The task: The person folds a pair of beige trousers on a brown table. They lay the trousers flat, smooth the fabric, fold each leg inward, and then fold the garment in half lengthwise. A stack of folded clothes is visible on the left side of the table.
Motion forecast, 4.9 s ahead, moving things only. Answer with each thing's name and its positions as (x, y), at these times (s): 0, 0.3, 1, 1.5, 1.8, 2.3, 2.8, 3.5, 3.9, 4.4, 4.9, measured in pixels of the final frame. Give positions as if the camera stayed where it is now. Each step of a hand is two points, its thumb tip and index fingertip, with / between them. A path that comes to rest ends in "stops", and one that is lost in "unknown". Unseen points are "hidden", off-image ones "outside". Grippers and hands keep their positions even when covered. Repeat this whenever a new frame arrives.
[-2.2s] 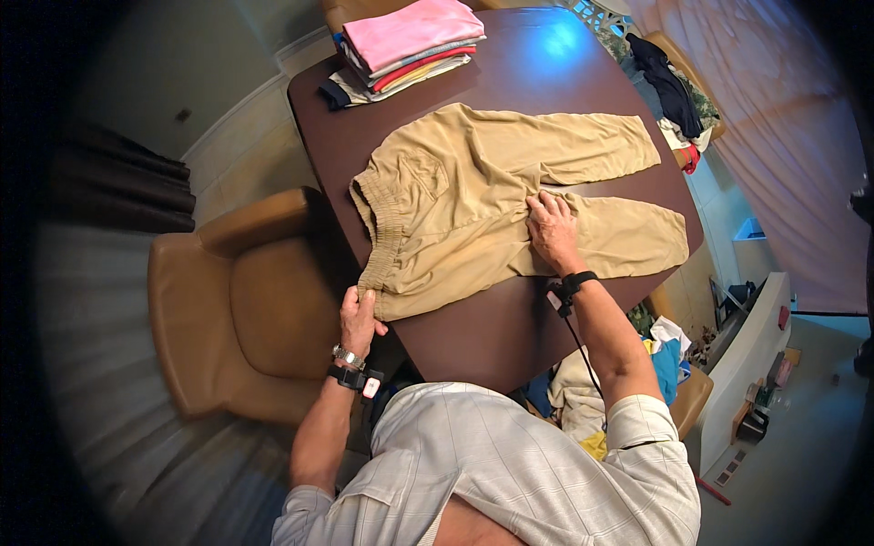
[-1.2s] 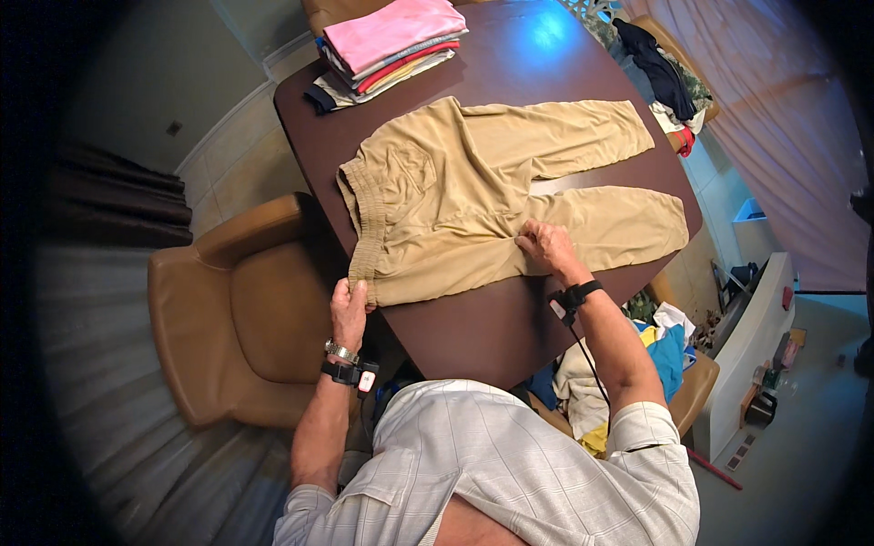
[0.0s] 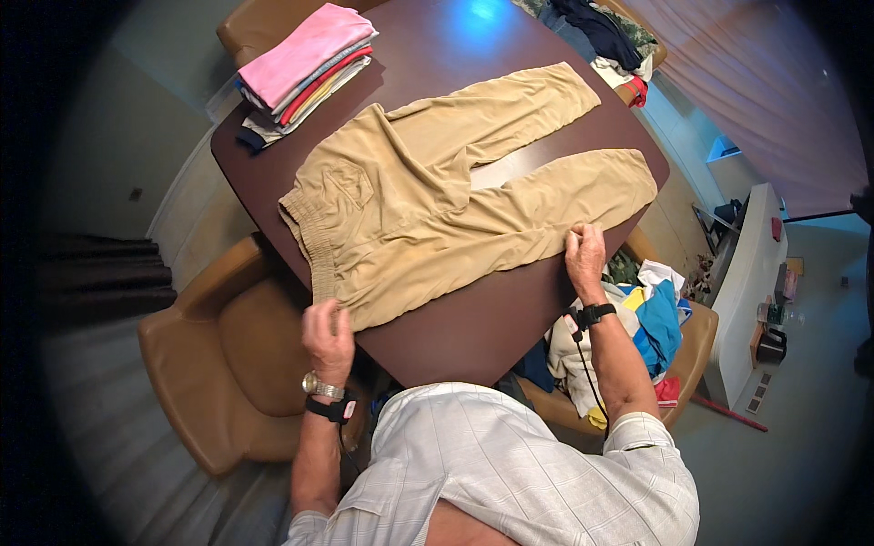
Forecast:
beige trousers: (448, 202) (449, 201) (451, 202) (445, 207) (445, 202) (446, 200) (452, 194) (469, 180) (445, 182) (475, 170) (476, 167)
left hand: (346, 312)/(337, 302) (427, 310)/(423, 295) (414, 308)/(410, 303) (397, 315)/(396, 307) (397, 316)/(397, 306) (397, 319)/(397, 309) (403, 316)/(401, 305) (537, 217)/(552, 187) unknown
right hand: (569, 233)/(575, 230) (584, 227)/(601, 223) (609, 217)/(618, 214) (631, 184)/(641, 178) (626, 178)/(630, 181) (638, 162)/(640, 166) (635, 166)/(636, 170) (641, 180)/(645, 177) (645, 177)/(651, 181) (636, 186)/(639, 184) (644, 179)/(644, 184)

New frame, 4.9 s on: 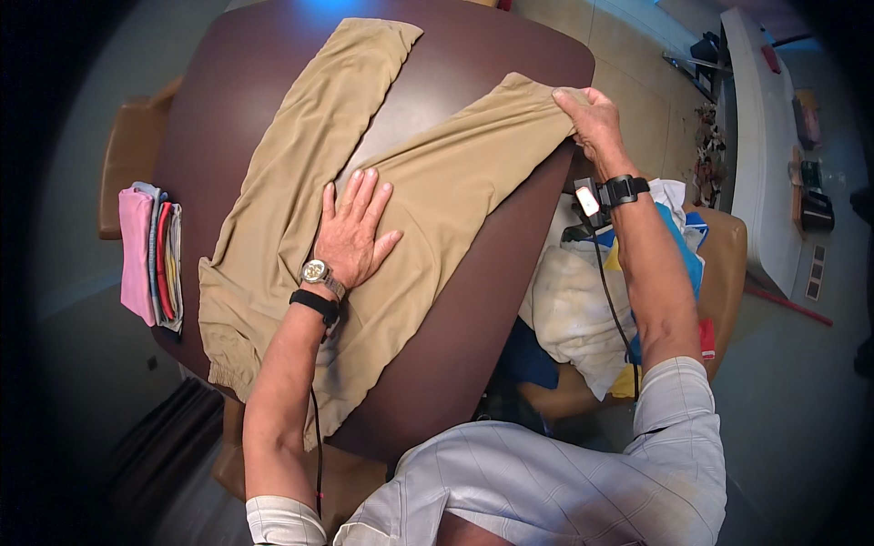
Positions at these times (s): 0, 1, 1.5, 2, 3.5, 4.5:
left hand: (395, 234)/(385, 185) (422, 291)/(416, 289) (421, 286)/(409, 237) (428, 293)/(406, 234) (435, 300)/(409, 232) (421, 288)/(405, 234)
right hand: (553, 92)/(560, 96) (556, 89)/(560, 95) (564, 93)/(578, 97) (493, 140)/(500, 113) (552, 100)/(578, 81) (562, 61)/(574, 68)

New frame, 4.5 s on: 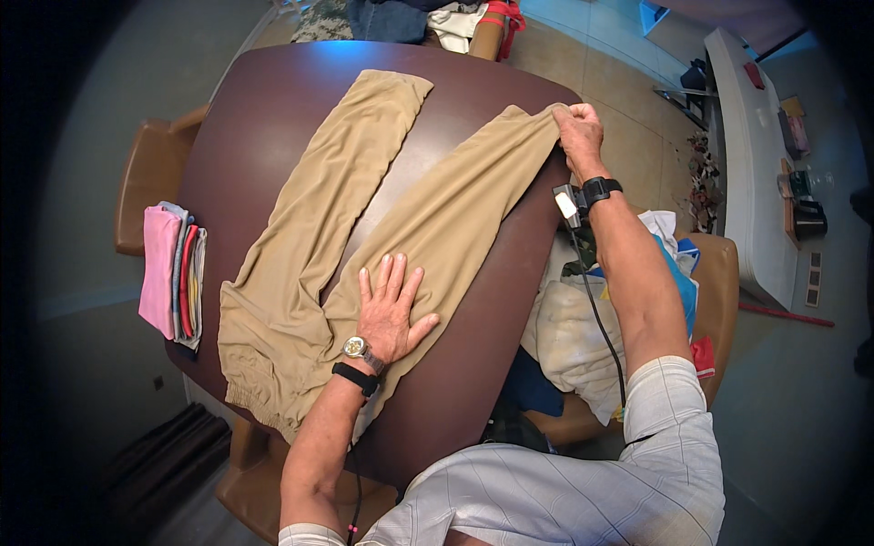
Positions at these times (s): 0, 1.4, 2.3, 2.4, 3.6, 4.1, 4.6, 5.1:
left hand: (431, 318)/(416, 269) (388, 324)/(385, 327) (391, 327)/(390, 324) (391, 327)/(390, 323) (403, 326)/(397, 324) (387, 312)/(384, 300) (380, 307)/(376, 290) (366, 306)/(368, 301)
right hand: (552, 108)/(562, 113) (482, 257)/(475, 245) (427, 325)/(427, 327) (427, 325)/(428, 327) (422, 324)/(425, 331) (427, 329)/(428, 332) (431, 336)/(433, 339) (431, 337)/(433, 340)

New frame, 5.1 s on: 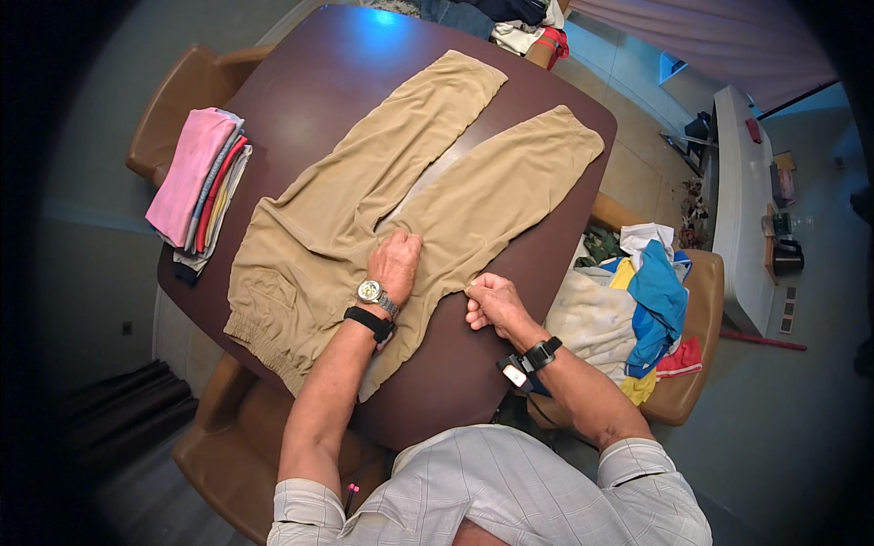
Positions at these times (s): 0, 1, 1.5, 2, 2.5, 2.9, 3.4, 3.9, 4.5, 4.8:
beige trousers: (376, 235) (392, 218) (377, 230) (375, 230) (370, 231) (376, 233) (366, 244) (373, 243) stops
left hand: (410, 251)/(414, 246) (403, 239)/(400, 236) (387, 286)/(381, 283) (367, 269)/(360, 268) (333, 246)/(327, 246) (425, 347)/(412, 342) (407, 374)/(400, 374) (412, 356)/(399, 351) (353, 310)/(347, 316) (344, 309)/(339, 315)
right hand: (469, 290)/(470, 293) (474, 294)/(474, 297) (480, 297)/(481, 300) (482, 299)/(483, 301) (483, 298)/(484, 301) (484, 298)/(485, 301) (486, 293)/(487, 296) (503, 292)/(505, 295) stops

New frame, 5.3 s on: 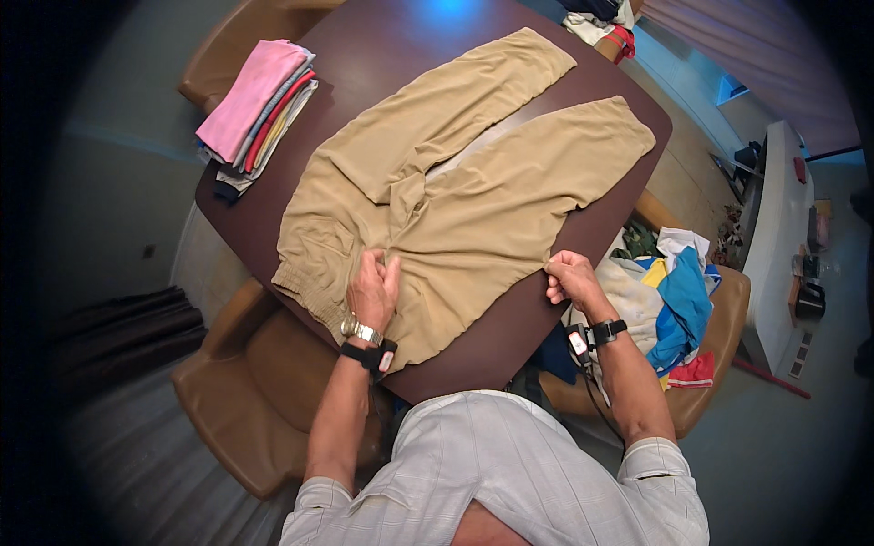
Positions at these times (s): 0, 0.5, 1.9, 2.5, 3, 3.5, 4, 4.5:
beige trousers: (430, 202) (427, 201) (431, 199) (428, 205) (431, 201) (434, 192) (426, 189) (452, 181)
left hand: (398, 260)/(380, 256) (385, 296)/(380, 297) (373, 244)/(364, 231) (371, 235)/(365, 227) (451, 339)/(447, 339) (447, 355)/(442, 354) (492, 269)/(494, 260) (599, 212)/(596, 198)
right hand: (547, 266)/(549, 268) (548, 266)/(551, 269) (551, 267)/(553, 269) (551, 269)/(553, 271) (549, 258)/(552, 264) (601, 186)/(603, 198) (618, 170)/(620, 179) (636, 151)/(642, 156)

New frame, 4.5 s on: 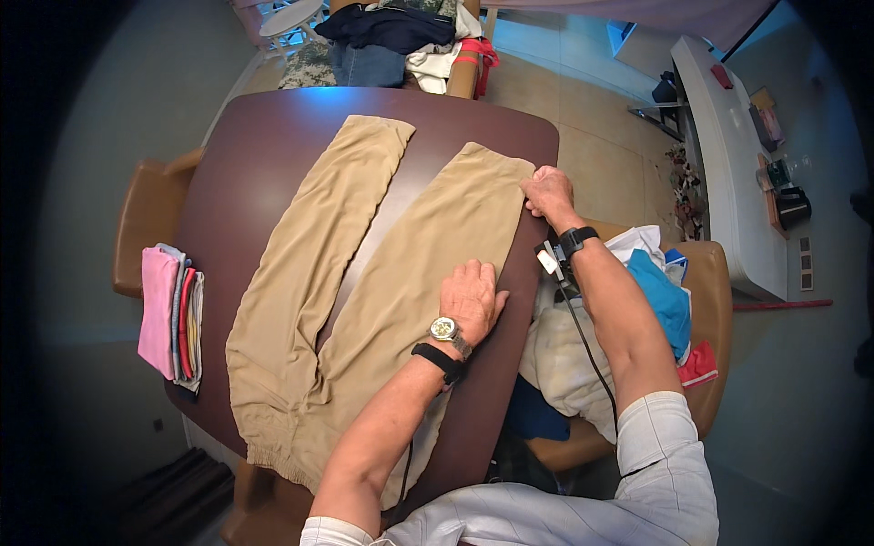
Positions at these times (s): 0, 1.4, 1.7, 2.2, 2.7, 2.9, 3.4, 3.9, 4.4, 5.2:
left hand: (501, 289)/(490, 277) (463, 260)/(465, 270) (485, 257)/(470, 253) (476, 249)/(470, 254) (475, 243)/(468, 248) (444, 228)/(427, 209) (423, 210)/(417, 210) (412, 206)/(409, 206) (420, 206)/(415, 207) (409, 207)/(404, 208)
right hand: (525, 184)/(533, 187) (506, 225)/(507, 228) (501, 229)/(506, 234) (503, 220)/(510, 225) stops

